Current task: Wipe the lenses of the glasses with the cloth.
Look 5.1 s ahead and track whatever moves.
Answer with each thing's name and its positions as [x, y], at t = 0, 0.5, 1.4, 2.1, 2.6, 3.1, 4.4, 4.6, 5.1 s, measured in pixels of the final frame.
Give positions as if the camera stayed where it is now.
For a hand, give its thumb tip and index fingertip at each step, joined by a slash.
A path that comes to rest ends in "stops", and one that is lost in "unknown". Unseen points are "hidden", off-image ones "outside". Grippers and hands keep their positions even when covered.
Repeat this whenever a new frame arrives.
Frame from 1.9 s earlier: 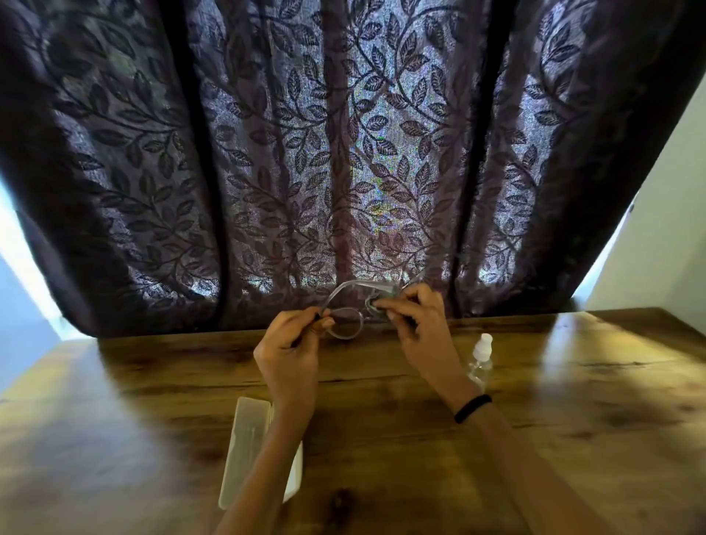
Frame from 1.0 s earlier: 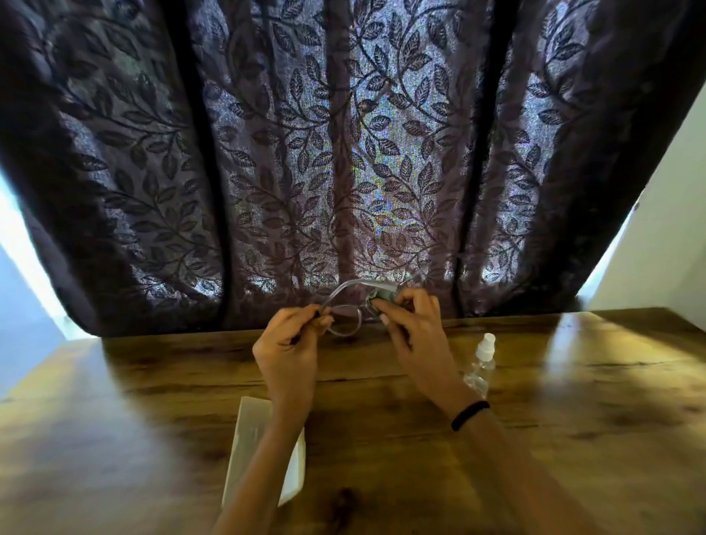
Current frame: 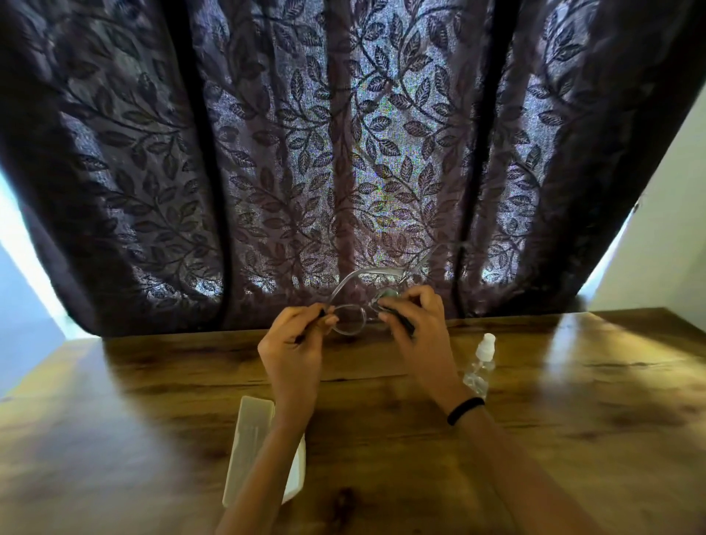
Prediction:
clear-framed glasses: [366, 309] [367, 307] [371, 316] [376, 326] [379, 324] [378, 325] [370, 331] [370, 334] [373, 363]
green cleaning cloth: [395, 307] [400, 303] [399, 312] [404, 328] [406, 326] [404, 324] [417, 321] [415, 325] [423, 323]
left hand: [330, 315]/[325, 299] [330, 315]/[324, 300] [337, 328]/[333, 312] [337, 335]/[340, 317] [341, 332]/[343, 314] [335, 334]/[339, 314] [322, 336]/[327, 325] [326, 335]/[329, 324] [337, 339]/[339, 344]
right hand: [382, 312]/[379, 299] [384, 312]/[395, 285] [406, 311]/[400, 299] [387, 321]/[388, 314] [410, 304]/[401, 308] [392, 311]/[401, 305] [408, 316]/[420, 297] [403, 319]/[419, 301] [415, 312]/[433, 295]

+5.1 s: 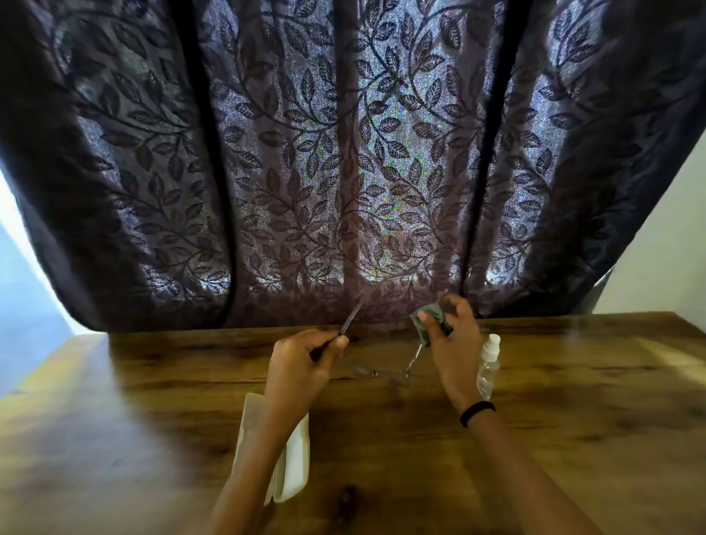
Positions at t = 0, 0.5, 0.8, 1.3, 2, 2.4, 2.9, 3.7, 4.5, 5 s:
clear-framed glasses: [378, 362] [385, 369] [374, 348] [374, 357] [369, 341] [370, 323] [370, 341] [372, 334] [369, 344] [373, 346]
green cleaning cloth: [428, 323] [449, 310] [425, 334] [428, 327] [415, 320] [370, 332] [372, 326] [420, 299] [369, 330] [372, 344]
left hand: [342, 337]/[344, 342] [350, 335]/[349, 354] [333, 317]/[335, 314] [339, 327]/[343, 326] [342, 332]/[340, 324] [352, 346]/[347, 307] [360, 346]/[341, 295] [367, 348]/[354, 314] [364, 349]/[347, 315] [365, 353]/[347, 317]
right hand: [420, 311]/[438, 295] [444, 297]/[463, 280] [419, 323]/[438, 304] [422, 317]/[446, 296] [418, 307]/[427, 301] [366, 323]/[367, 315] [366, 315]/[385, 305] [428, 284]/[422, 286] [371, 320]/[367, 314] [366, 338]/[376, 329]

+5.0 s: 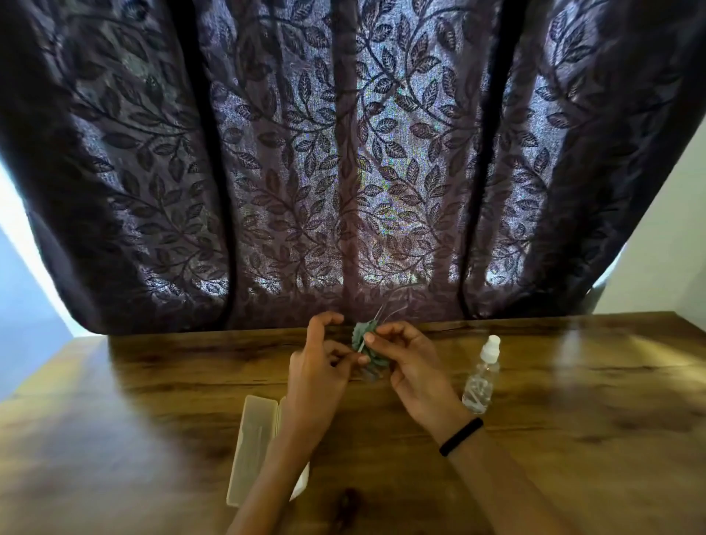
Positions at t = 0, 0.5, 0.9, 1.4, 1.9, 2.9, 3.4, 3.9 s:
clear-framed glasses: [372, 347] [382, 346] [375, 348] [353, 345] [363, 352] [376, 365] [377, 366] [382, 372]
green cleaning cloth: [371, 346] [418, 303] [376, 344] [408, 361] [415, 404] stops
left hand: [365, 354]/[346, 319] [373, 361]/[360, 328] [369, 359]/[353, 323] [344, 350]/[327, 329] [326, 351]/[318, 337] [326, 357]/[329, 350] [330, 355]/[331, 346] [338, 367]/[348, 358]
right hand: [365, 340]/[375, 331] [426, 291]/[433, 288] [366, 335]/[393, 324] [395, 351]/[398, 340] [406, 342]/[404, 331] [424, 350]/[421, 336] [426, 357]/[414, 347] [421, 354]/[421, 341]

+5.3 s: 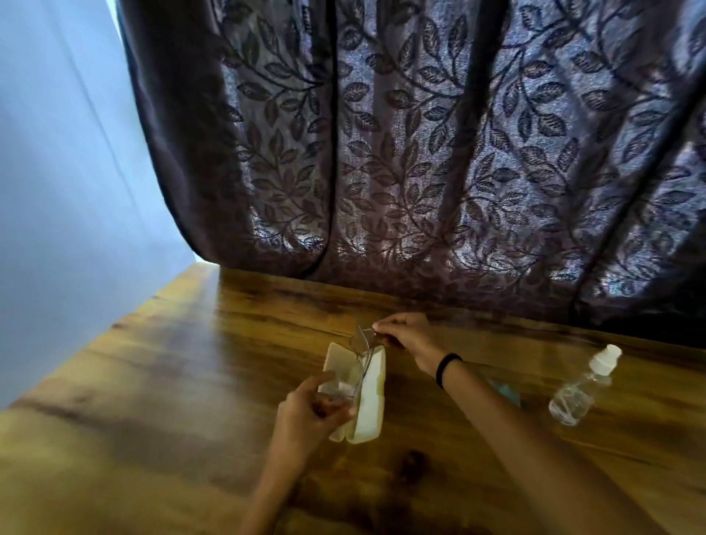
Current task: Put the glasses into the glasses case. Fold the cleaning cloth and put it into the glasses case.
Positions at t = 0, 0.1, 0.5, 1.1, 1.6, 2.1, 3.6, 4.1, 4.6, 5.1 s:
clear-framed glasses: [357, 367] [357, 372] [371, 387] [388, 395] [394, 399] [402, 398] [467, 373] stops
green cleaning cloth: [504, 393] [504, 393] [504, 393] [504, 393] [504, 393] [504, 393] [496, 394] [496, 390] [497, 383] [489, 375]
translucent plastic glasses case: [355, 393] [355, 393] [357, 393] [365, 395] [368, 395] [371, 394] [356, 394] stops
left hand: [353, 410]/[333, 371] [353, 412]/[338, 369] [363, 420]/[362, 387] [383, 452]/[365, 404] [391, 457]/[369, 404] [393, 452]/[373, 377] [474, 388]/[470, 382] [482, 376]/[486, 372] [501, 371]/[499, 350] [489, 354]/[486, 346]
right hand: [372, 327]/[373, 328] [373, 330]/[373, 331] [382, 343]/[384, 345] [394, 354]/[394, 356] [397, 362]/[400, 359] [396, 365]/[402, 353] [521, 395]/[516, 391] [506, 373]/[495, 355] [503, 356]/[510, 353] [502, 350]/[506, 345]

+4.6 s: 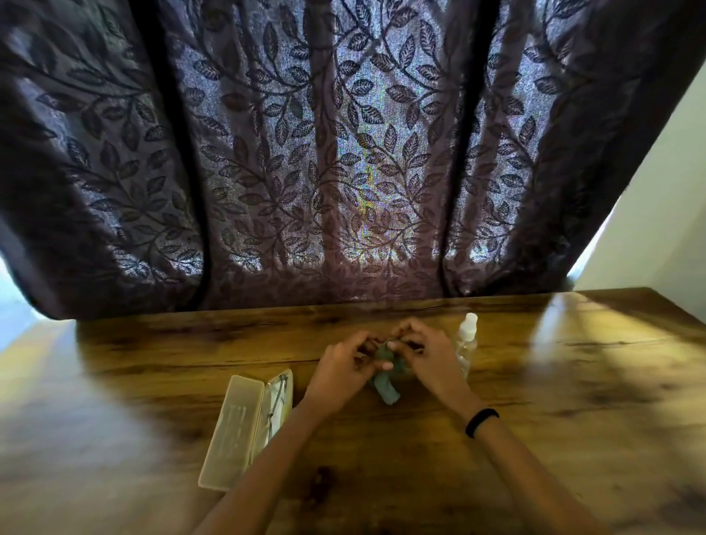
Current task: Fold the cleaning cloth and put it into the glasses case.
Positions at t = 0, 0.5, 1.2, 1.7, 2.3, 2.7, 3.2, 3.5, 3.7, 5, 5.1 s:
green cleaning cloth: [385, 374] [375, 370] [377, 378] [365, 367] [376, 363] [386, 365] [379, 338] [380, 403] [380, 400] [378, 388] [379, 388]
left hand: [388, 361]/[384, 341] [373, 349]/[370, 341] [367, 348]/[375, 337] [367, 349]/[367, 346] [379, 374]/[373, 343] [355, 361]/[342, 358] [337, 343]/[340, 335] [347, 428]/[355, 423] [355, 413]/[355, 409] [356, 408]/[354, 391] [354, 402]/[355, 392]
right hand: [389, 345]/[392, 342] [384, 341]/[386, 336] [371, 349]/[370, 353] [384, 334]/[379, 334] [400, 321]/[397, 327] [405, 320]/[401, 325] [417, 325]/[413, 327] [418, 408]/[415, 412] [414, 391]/[413, 396] [404, 397]/[398, 390] [406, 398]/[399, 392]

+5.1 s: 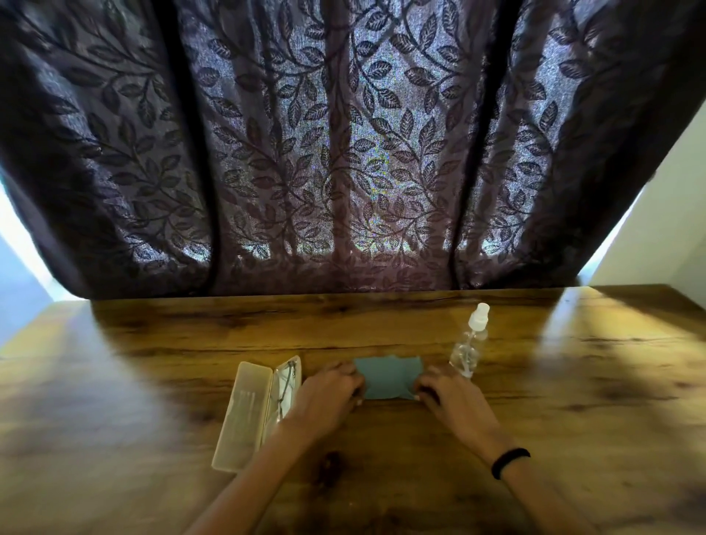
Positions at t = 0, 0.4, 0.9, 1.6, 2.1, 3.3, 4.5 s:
green cleaning cloth: [388, 377] [387, 380] [388, 378] [383, 372] [386, 371] [368, 373] [267, 393]
left hand: [363, 390]/[364, 381] [361, 387]/[365, 377] [360, 378]/[362, 369] [353, 353]/[348, 352] [395, 397]/[384, 373] [361, 367]/[357, 352] [258, 390]/[251, 384]
right hand: [415, 388]/[409, 382] [415, 393]/[409, 385] [419, 383]/[412, 373] [421, 356]/[405, 351] [417, 367]/[414, 361] [384, 360]/[394, 369] [266, 370]/[270, 364]

